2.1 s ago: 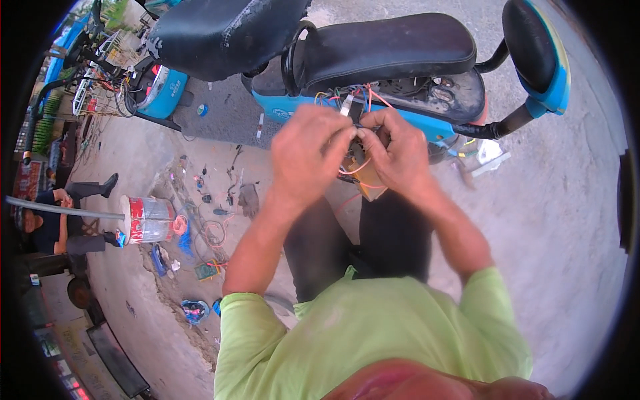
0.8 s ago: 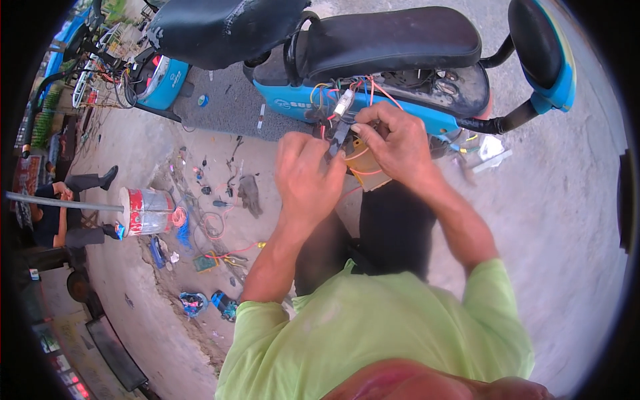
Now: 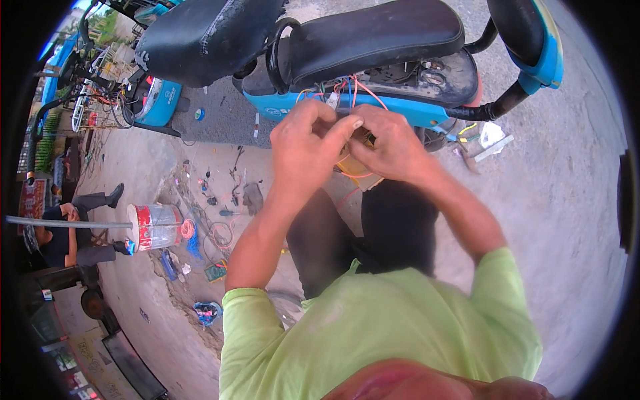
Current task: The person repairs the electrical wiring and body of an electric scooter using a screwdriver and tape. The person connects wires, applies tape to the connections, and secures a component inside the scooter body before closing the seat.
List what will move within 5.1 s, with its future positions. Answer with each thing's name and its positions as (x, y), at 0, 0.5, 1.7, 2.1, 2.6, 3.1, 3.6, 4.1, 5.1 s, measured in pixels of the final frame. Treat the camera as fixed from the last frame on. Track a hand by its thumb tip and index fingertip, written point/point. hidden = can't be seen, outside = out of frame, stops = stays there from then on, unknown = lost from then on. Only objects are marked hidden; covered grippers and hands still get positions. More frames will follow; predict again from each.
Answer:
black electrical tape roll: (322, 127) (346, 120) hidden hidden hidden (364, 117) (364, 117) (365, 110) hidden
bundle of colored wires with white connector: (339, 108) (346, 97) (351, 99) (352, 103) (350, 109) (340, 117) (335, 117) (338, 113) (338, 122)
left hand: (350, 125)/(332, 120) (347, 133)/(342, 108) (327, 126)/(339, 111) (328, 125)/(339, 112) (334, 127)/(341, 112) (347, 142)/(333, 129) (340, 136)/(331, 132) (333, 134)/(329, 125) (346, 160)/(334, 147)
right hand: (351, 138)/(349, 126) (354, 147)/(351, 131) (346, 129)/(351, 113) (353, 126)/(351, 103) (354, 126)/(357, 110) (360, 130)/(356, 112) (353, 126)/(351, 112) (349, 122)/(348, 115) (361, 133)/(353, 118)

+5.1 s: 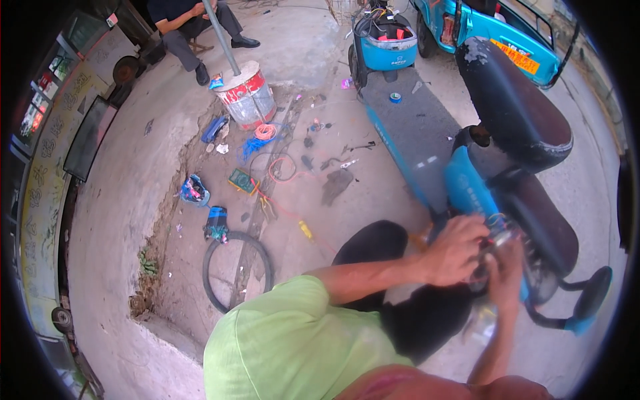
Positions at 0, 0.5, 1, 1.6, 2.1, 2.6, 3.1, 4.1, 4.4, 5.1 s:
black electrical tape roll: hidden hidden hidden hidden hidden hidden (501, 268) (503, 256) stops
bundle of colored wires with white connector: (492, 240) (493, 240) (487, 249) (512, 231) (509, 229) (513, 228) (492, 247) stops
left hand: (473, 262)/(478, 249) (463, 276)/(465, 267) (459, 282)/(462, 272) (470, 288)/(476, 276) (477, 259)/(480, 252) (480, 258)/(480, 258) (482, 257)/(482, 257) (483, 262)/(483, 261) (477, 276)/(483, 261) (476, 255)/(489, 242)
right hand: (490, 259)/(496, 247) (491, 260)/(492, 255) (488, 255)/(490, 253) (475, 283)/(492, 254) (485, 269)/(492, 254) (491, 269)/(497, 256) (492, 263)/(502, 255) (497, 256)/(505, 248) (496, 259)/(517, 236) (491, 262)/(514, 238)

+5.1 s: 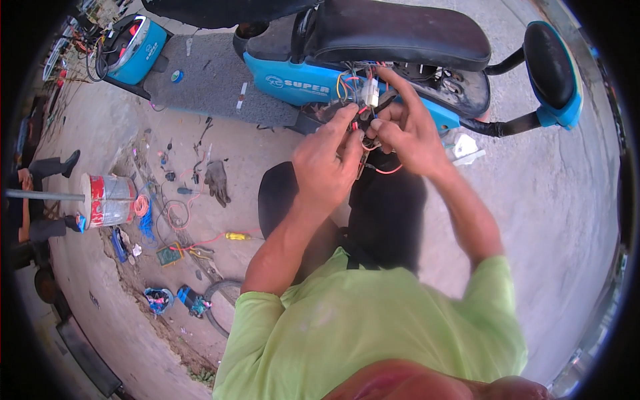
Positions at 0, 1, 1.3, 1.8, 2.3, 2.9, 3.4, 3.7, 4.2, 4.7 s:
black electrical tape roll: (386, 104) (386, 97) hidden hidden hidden hidden hidden (350, 143) (346, 145) (350, 132)
bundle of colored wires with white connector: (367, 112) (371, 107) (369, 109) (366, 102) (371, 93) (368, 93) (372, 110) (367, 114) (366, 110) (364, 107)
gold finned metal module: (359, 168) (361, 175) hidden hidden hidden hidden hidden (378, 159) (378, 164) (370, 169)
left hand: (354, 135)/(352, 111) (361, 126)/(367, 114) (358, 135)/(358, 126) (362, 133)/(354, 117) (364, 130)/(361, 123) (364, 128)/(358, 113) (363, 141)/(351, 134) (358, 151)/(358, 131) (362, 156)/(354, 138) (360, 138)/(360, 121)
right hand: (377, 126)/(382, 75) (383, 129)/(392, 95) (376, 128)/(376, 117) (377, 119)/(374, 116) (385, 111)/(381, 110) (383, 115)/(379, 110) (379, 116)/(378, 123) (383, 124)/(366, 122) (379, 122)/(365, 120) (376, 122)/(359, 114)

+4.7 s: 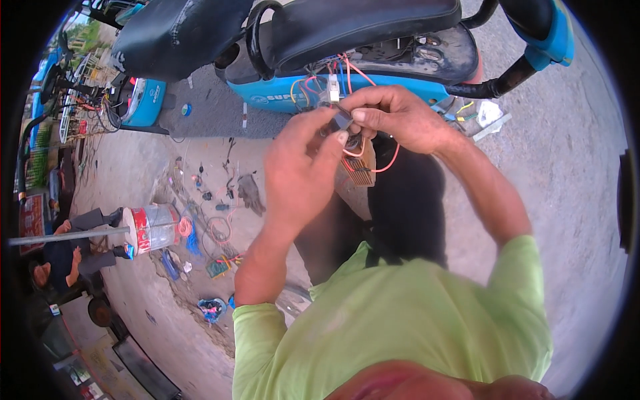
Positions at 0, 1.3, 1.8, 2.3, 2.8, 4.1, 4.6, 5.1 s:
black electrical tape roll: (326, 134) (327, 153) (328, 175) (342, 167) (361, 145) (377, 103) (377, 94) (373, 84)
bundle of colored wires with white connector: (337, 104) (331, 112) (331, 112) (335, 112) (337, 101) (341, 93) stops
gold finned metal module: (360, 164) (359, 168) (359, 167) (366, 167) (367, 177) (362, 171) stops
left hand: (338, 137)/(333, 120) (323, 161)/(325, 146) (321, 168)/(327, 152) (328, 162)/(338, 142) (348, 141)/(358, 124) (344, 119)/(351, 113) (344, 118)/(353, 108) (344, 118)/(354, 105)
right hand: (354, 115)/(338, 112) (350, 128)/(339, 115) (353, 124)/(336, 118) (351, 129)/(340, 118) (375, 161)/(346, 113) (367, 113)/(346, 112) (366, 104)/(351, 98) (363, 98)/(359, 103)

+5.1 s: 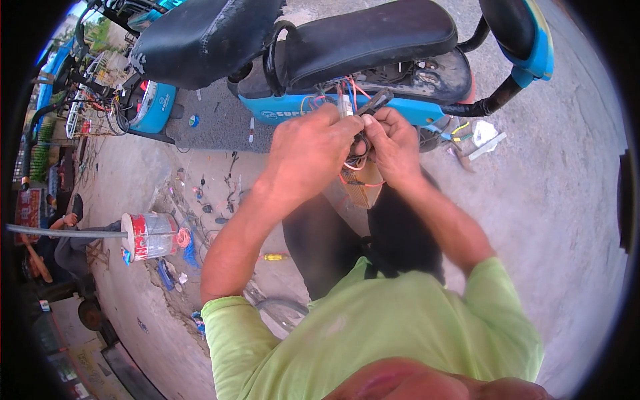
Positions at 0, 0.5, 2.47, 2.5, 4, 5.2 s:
black electrical tape roll: (374, 104) (357, 99) hidden hidden hidden hidden
bundle of colored wires with white connector: (348, 111) (344, 106) (338, 121) (336, 120) (353, 111) (342, 107)
gold finned metal module: (363, 184) (361, 183) (358, 182) (357, 181) (366, 176) (356, 198)
left hand: (347, 135)/(356, 123) (341, 128)/(345, 122) (342, 143)/(336, 135) (341, 144)/(335, 136) unknown
right hand: (364, 117)/(360, 122) (357, 129)/(360, 118) (358, 130)/(358, 121) (355, 131)/(355, 123) (373, 117)/(372, 116) (366, 118)/(363, 118)

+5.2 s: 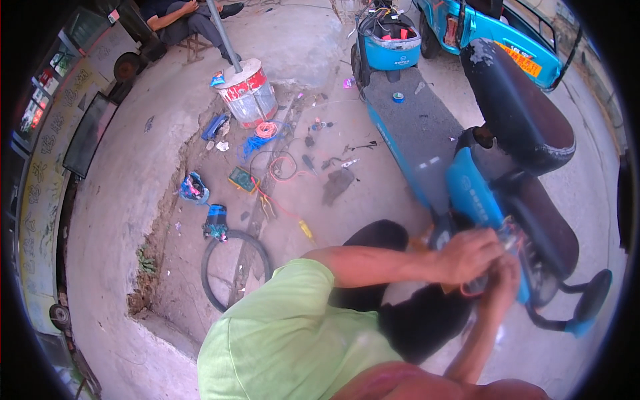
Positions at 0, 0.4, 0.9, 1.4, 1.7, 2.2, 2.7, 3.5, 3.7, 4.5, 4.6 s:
bundle of colored wires with white connector: (508, 243) (507, 243) (509, 243) (515, 243) (512, 243) (521, 249) (512, 245) (511, 243) (510, 242) (500, 247) (499, 248)
gold finned metal module: (450, 287) (449, 290) (452, 287) (455, 292) (459, 288) (467, 298) (470, 287) (457, 286) (442, 282) (462, 280) (465, 280)
left hand: (493, 261)/(498, 252) (491, 262)/(497, 251) (498, 260)/(498, 252) (501, 270)/(502, 261) (493, 262)/(499, 252) (506, 273)/(504, 266) (493, 263)/(498, 255) (490, 268)/(494, 259) (490, 270)/(499, 259) (483, 267)/(485, 255) (482, 268)/(484, 255)
right hand: (503, 260)/(501, 257) (502, 259)/(499, 256) (504, 260)/(502, 257) (506, 266)/(507, 261) (504, 264)/(503, 261) (514, 266)/(510, 264) (511, 260)/(505, 259) (505, 260)/(502, 256) (505, 259)/(502, 254) (489, 258)/(485, 255) (489, 259)/(485, 258)

